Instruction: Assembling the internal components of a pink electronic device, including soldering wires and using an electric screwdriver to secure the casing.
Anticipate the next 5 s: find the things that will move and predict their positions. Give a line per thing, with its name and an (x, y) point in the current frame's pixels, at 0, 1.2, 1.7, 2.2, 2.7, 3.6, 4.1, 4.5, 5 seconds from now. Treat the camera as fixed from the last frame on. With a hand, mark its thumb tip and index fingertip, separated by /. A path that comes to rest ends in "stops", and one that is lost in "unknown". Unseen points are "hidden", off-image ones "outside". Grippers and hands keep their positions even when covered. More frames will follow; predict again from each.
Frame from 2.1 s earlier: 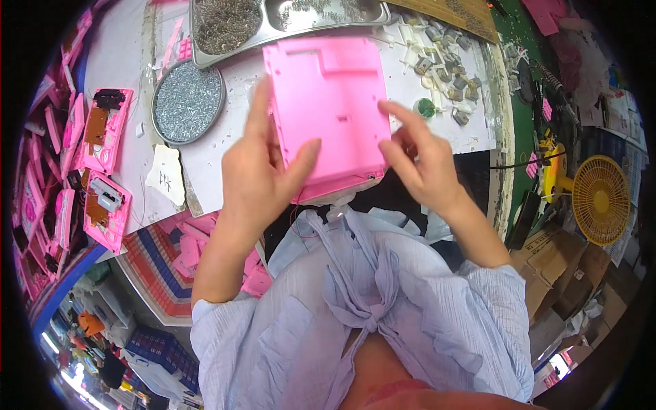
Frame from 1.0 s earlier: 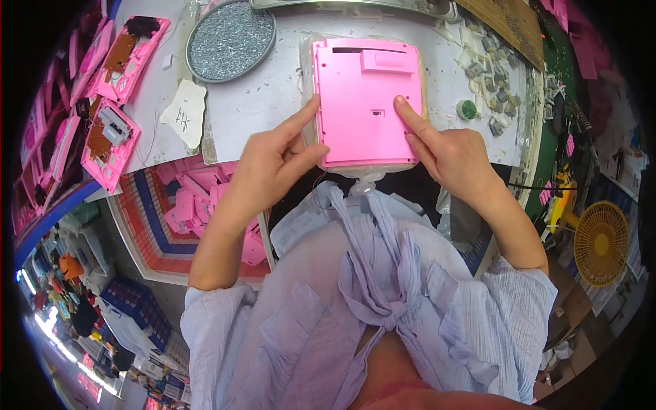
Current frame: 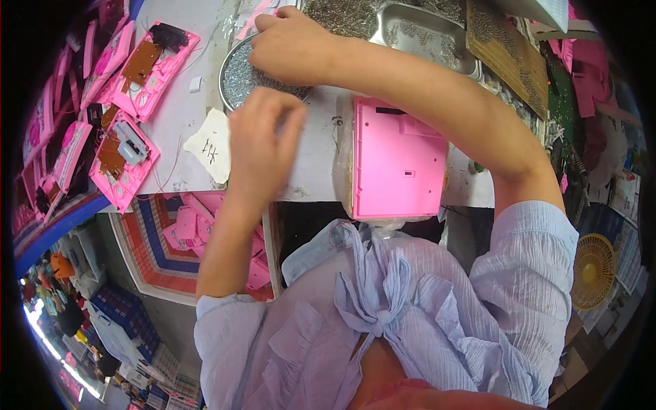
left hand: (302, 111)/(297, 112) (356, 137)/(343, 112) (264, 86)/(259, 88) (395, 185)/(401, 177) (399, 186)/(401, 179) (394, 189)/(397, 182) (398, 185)/(401, 179) (400, 190)/(407, 178) (402, 195)/(411, 186)
right hand: (265, 65)/(270, 60) (321, 59)/(320, 52) (260, 43)/(261, 38) (436, 158)/(441, 150) (437, 162)/(439, 154) (432, 164)/(435, 156) (427, 155)/(433, 148) (427, 164)/(435, 156) (421, 155)/(425, 139)

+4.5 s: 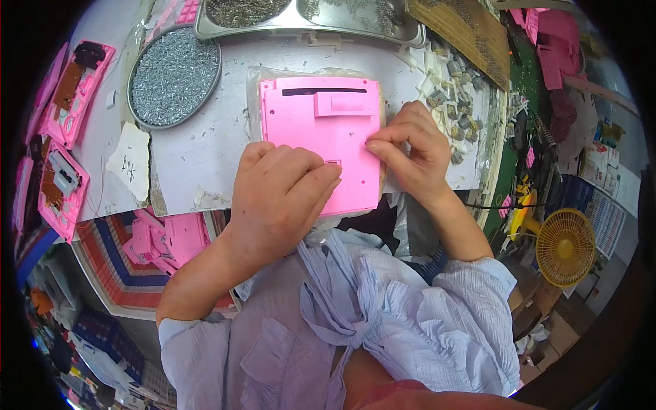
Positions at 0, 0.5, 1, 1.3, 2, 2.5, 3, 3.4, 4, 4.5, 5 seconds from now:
pink plastic back cover: (324, 137) (323, 138) (322, 140) (320, 143) (325, 142) (331, 150) (331, 150) (331, 150) (331, 150) (331, 150) (338, 138)
grey electric screwdriver: hidden hidden hidden hidden hidden hidden hidden (536, 100) (585, 228) (563, 252) (508, 287)
left hand: (329, 185)/(335, 170) (333, 190)/(341, 178) (338, 194)/(346, 183) (332, 194)/(336, 182) (340, 199)/(361, 174) (191, 103)/(184, 94) (164, 93)/(156, 107) (243, 145)/(243, 141) (350, 171)/(338, 176) (291, 161)/(298, 146) (337, 180)/(333, 176)
right hand: (364, 150)/(373, 140) (355, 140)/(356, 121) (351, 139)/(353, 127) (344, 126)/(344, 105) (341, 122)/(329, 110) (370, 93)/(375, 78) unknown

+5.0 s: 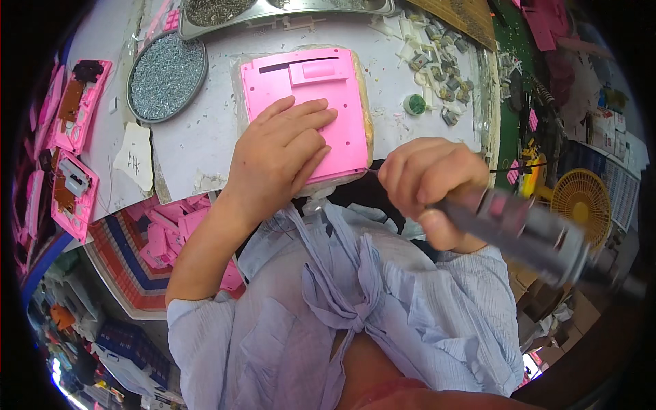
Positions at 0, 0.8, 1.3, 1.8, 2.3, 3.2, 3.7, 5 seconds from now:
pink plastic back cover: (313, 102) (301, 95) (299, 99) (298, 97) (279, 98) (249, 124) stops
grey electric screwdriver: (507, 228) (520, 132) (470, 137) (456, 8) (411, 5) outside (325, 16) (227, 216)
left hand: (323, 147)/(317, 142) (323, 151)/(318, 147) (316, 162)/(318, 152) (322, 159)/(320, 151) (292, 138)/(286, 122) (178, 77)/(172, 86) (173, 79)/(165, 86) (267, 175)/(253, 172)
right hand: (406, 214)/(422, 201) (416, 151)/(430, 132) (378, 138)/(391, 119) (349, 28)/(366, 19) (379, 145)/(352, 69) (213, 26)/(247, 17) (208, 89)/(246, 64) (207, 262)/(219, 169)

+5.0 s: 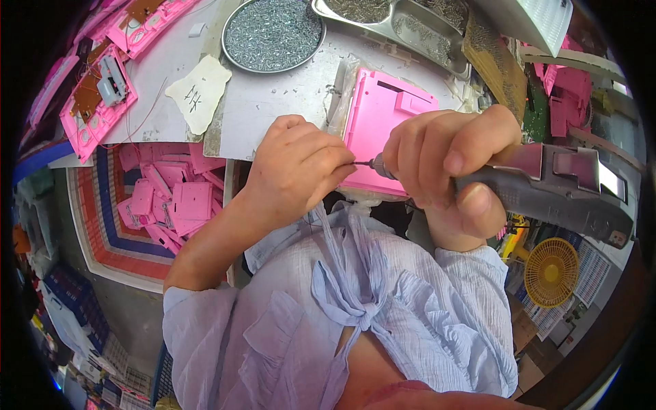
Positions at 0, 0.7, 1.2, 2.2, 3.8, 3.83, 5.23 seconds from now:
pink plastic back cover: (384, 123) (384, 123) (384, 123) (404, 133) (190, 180) (171, 193) hidden
grey electric screwdriver: (523, 187) (471, 185) (510, 222) (514, 221) (579, 171) (578, 156) hidden
pink housing with circuit board and black mechanism: (149, 18) (149, 18) (149, 18) (149, 18) (149, 18) (149, 18) (361, 122)
left hand: (346, 168)/(343, 160) (331, 172)/(318, 168) (345, 187)/(347, 175) (337, 174)/(365, 145) (156, 179)/(148, 169) (156, 203)/(151, 198) (361, 222)/(375, 187)
right hand: (483, 205)/(461, 154) (344, 168)/(369, 157) (466, 254)/(450, 201) (433, 218)/(429, 197) (576, 165)/(573, 130) (572, 151)/(567, 115) (426, 119)/(401, 111)

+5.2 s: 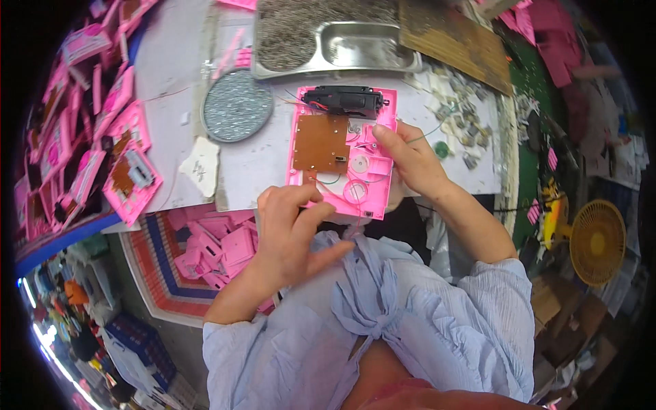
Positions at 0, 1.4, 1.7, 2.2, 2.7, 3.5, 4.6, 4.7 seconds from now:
pink housing with circuit board and black mechanism: (342, 151) (356, 157) (356, 157) (349, 153) stops
left hand: (343, 241)/(333, 208) (341, 219)/(342, 209) (341, 219)/(342, 210) (331, 217)/(332, 208) (363, 214)/(371, 189) (314, 237)/(317, 234) (324, 215)/(337, 192) (324, 213)/(339, 188)
right hand: (374, 130)/(354, 132) (363, 143)/(366, 142) (368, 140)/(366, 134) (358, 141)/(358, 133) (400, 207)/(389, 197) (341, 219)/(332, 203) (393, 218)/(388, 199) (394, 216)/(389, 197)

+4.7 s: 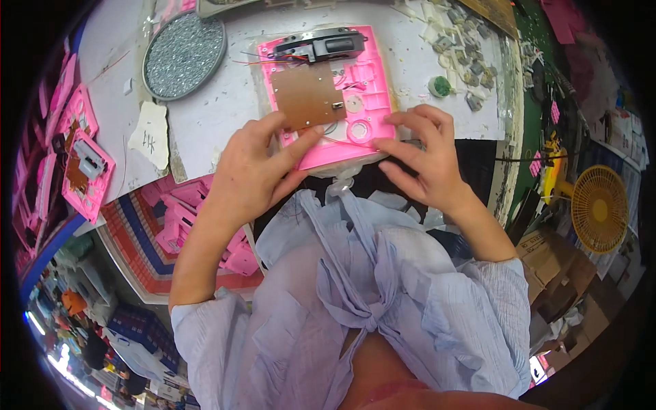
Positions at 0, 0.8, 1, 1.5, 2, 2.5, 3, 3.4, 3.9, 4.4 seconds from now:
pink housing with circuit board and black mechanism: (328, 97) (328, 89) (327, 95) (322, 102) (326, 99) (325, 93) (327, 94) (351, 74) stops
small white plastic latch: hidden hidden hidden hidden hidden hidden hidden (425, 30) outside (345, 40)
small metal spring: hidden hidden hidden hidden hidden hidden hidden hidden outside (331, 39)
left hand: (300, 167)/(316, 135) (300, 181)/(309, 147) (300, 182)/(309, 149) (298, 188)/(306, 156) (299, 184)/(309, 152) (300, 178)/(310, 145) (292, 187)/(303, 153) outside outside (327, 42)/(340, 39)
right hand: (387, 164)/(381, 142) (358, 116)/(350, 85) (392, 63)/(381, 41) unknown

